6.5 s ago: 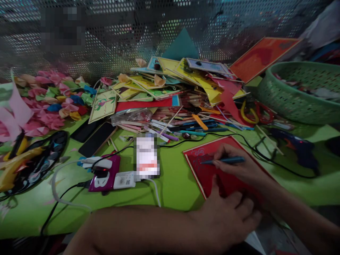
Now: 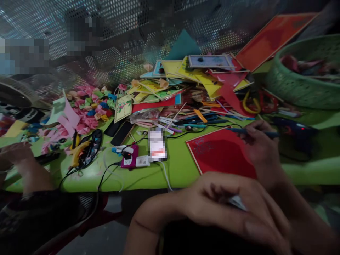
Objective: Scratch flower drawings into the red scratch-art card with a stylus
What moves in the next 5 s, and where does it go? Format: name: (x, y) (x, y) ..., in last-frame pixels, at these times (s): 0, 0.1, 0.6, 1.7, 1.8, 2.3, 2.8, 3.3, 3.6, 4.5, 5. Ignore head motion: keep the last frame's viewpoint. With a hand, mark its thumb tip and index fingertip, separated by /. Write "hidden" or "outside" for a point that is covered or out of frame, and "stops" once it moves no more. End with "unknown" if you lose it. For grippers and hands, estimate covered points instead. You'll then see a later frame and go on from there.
blue stylus pen: (253, 132) (252, 133) (253, 131) (238, 134) (235, 135) (234, 137) (235, 138) (236, 141) (238, 137) (234, 137) (239, 138)
left hand: (281, 219)/(278, 229) (281, 209)/(271, 217) (243, 200)/(243, 171) (245, 192)/(246, 173) stops
right hand: (245, 129)/(250, 131) (245, 129)/(250, 131) (249, 126)/(252, 129) (226, 133)/(231, 134) (224, 134)/(230, 135) (226, 135)/(230, 138) (226, 137)/(230, 139) (227, 140)/(232, 142) (229, 136)/(233, 138) (226, 135)/(231, 137) (230, 136)/(235, 139)

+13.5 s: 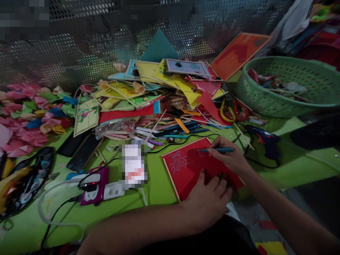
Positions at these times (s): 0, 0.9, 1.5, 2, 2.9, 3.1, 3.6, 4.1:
blue stylus pen: (217, 150) (213, 152) (215, 154) (220, 154) (219, 149) (219, 149) (223, 150) (226, 153)
right hand: (206, 149)/(212, 150) (205, 153)/(209, 154) (205, 154)/(212, 156) (210, 153)/(216, 156) (210, 148)/(215, 149) (210, 148)/(215, 150) (214, 147)/(220, 150) (217, 151)/(223, 153)

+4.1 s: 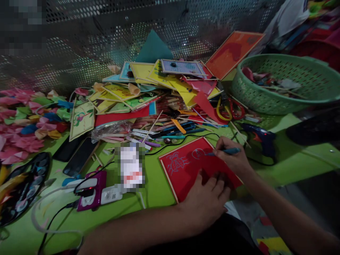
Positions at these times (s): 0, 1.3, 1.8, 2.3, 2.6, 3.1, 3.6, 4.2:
blue stylus pen: (223, 152) (213, 151) (212, 151) (210, 150) (211, 150) (213, 148) (216, 149) (219, 148)
right hand: (214, 150)/(220, 153) (205, 152)/(208, 151) (205, 153)/(206, 152) (204, 151)/(206, 151) (204, 150)/(205, 150) (206, 148)/(208, 148) (209, 147)/(212, 148) (212, 146)/(215, 148)

